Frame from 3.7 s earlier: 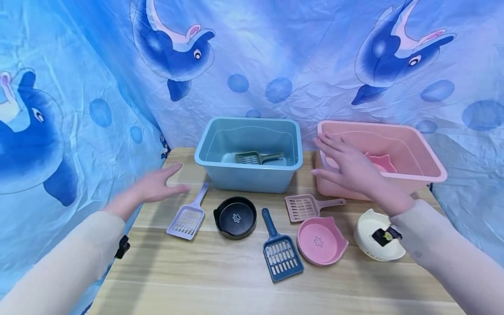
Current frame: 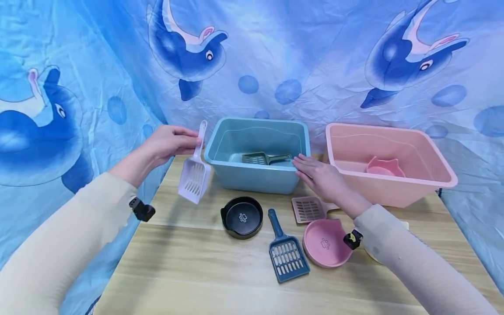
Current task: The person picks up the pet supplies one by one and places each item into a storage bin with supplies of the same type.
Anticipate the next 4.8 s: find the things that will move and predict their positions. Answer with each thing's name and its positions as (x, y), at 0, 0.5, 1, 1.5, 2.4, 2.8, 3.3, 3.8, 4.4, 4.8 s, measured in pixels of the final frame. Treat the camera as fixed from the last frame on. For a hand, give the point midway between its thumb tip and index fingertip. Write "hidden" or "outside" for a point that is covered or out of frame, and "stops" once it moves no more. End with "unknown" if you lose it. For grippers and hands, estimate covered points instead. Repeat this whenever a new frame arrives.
lavender litter scoop: (196, 169) (232, 126) (247, 140) (257, 159) stops
left hand: (195, 138) (228, 96) (239, 115) (241, 130) (214, 132) (212, 158) (217, 163) stops

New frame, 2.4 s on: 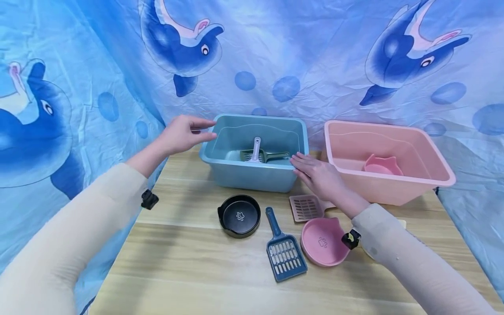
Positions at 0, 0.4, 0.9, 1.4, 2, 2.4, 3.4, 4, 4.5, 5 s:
dark blue litter scoop: (283, 249) (283, 249) (283, 249) (283, 249) (283, 249) (283, 249) (283, 250) (285, 247) (288, 218) (285, 160)
left hand: (211, 130) (208, 157) (213, 162) stops

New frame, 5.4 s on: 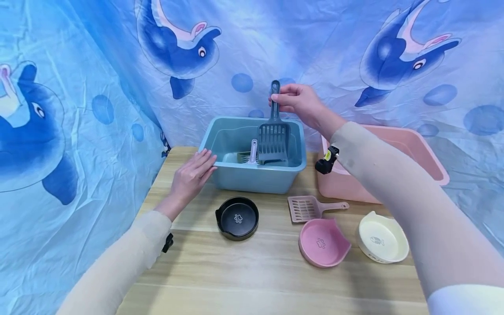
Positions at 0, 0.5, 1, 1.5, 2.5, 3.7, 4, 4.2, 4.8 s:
dark blue litter scoop: (273, 129) (270, 129) (259, 161) hidden hidden hidden hidden hidden hidden
right hand: (269, 95) (265, 98) (271, 119) (279, 129) (332, 195) (329, 201) (331, 201) (334, 201) (327, 203)

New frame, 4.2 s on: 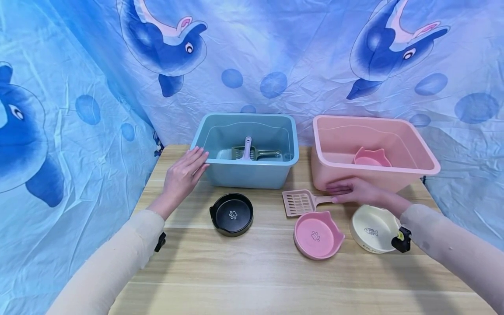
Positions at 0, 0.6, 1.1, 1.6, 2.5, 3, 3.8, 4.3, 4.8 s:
pink litter scoop: (307, 202) (307, 202) (307, 202) (307, 201) (307, 201) (307, 202) (310, 199) (312, 198) (311, 185)
right hand: (327, 196) (319, 198) (319, 197) (321, 201) (321, 208) (320, 210) (323, 208) (327, 206) (330, 194)

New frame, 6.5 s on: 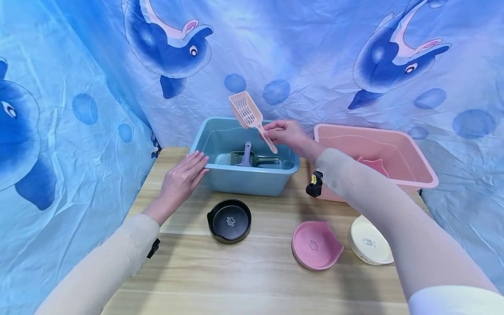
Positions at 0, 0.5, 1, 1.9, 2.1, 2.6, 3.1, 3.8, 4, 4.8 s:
pink litter scoop: (251, 117) (235, 157) stops
right hand: (259, 130) (259, 134) (272, 134) (348, 145) (361, 151) (355, 186) (332, 216) (338, 222) (333, 224) (318, 228)

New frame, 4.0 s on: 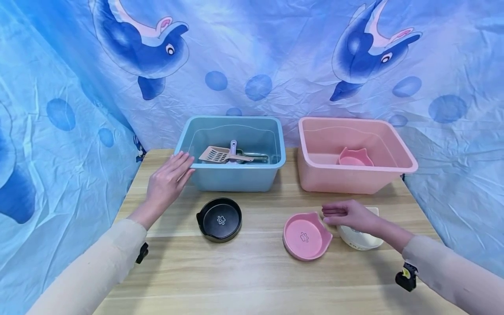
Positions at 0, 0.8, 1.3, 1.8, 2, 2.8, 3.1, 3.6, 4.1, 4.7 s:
pink cat-ear bowl: (306, 236) (306, 235) (305, 234) (307, 229) (306, 226) (299, 232) (299, 231) (319, 205) (345, 137) (334, 139)
right hand: (320, 215) (307, 220) (305, 217) (305, 212) (306, 210) (300, 216) (299, 216) (318, 184) (344, 117) (336, 122)

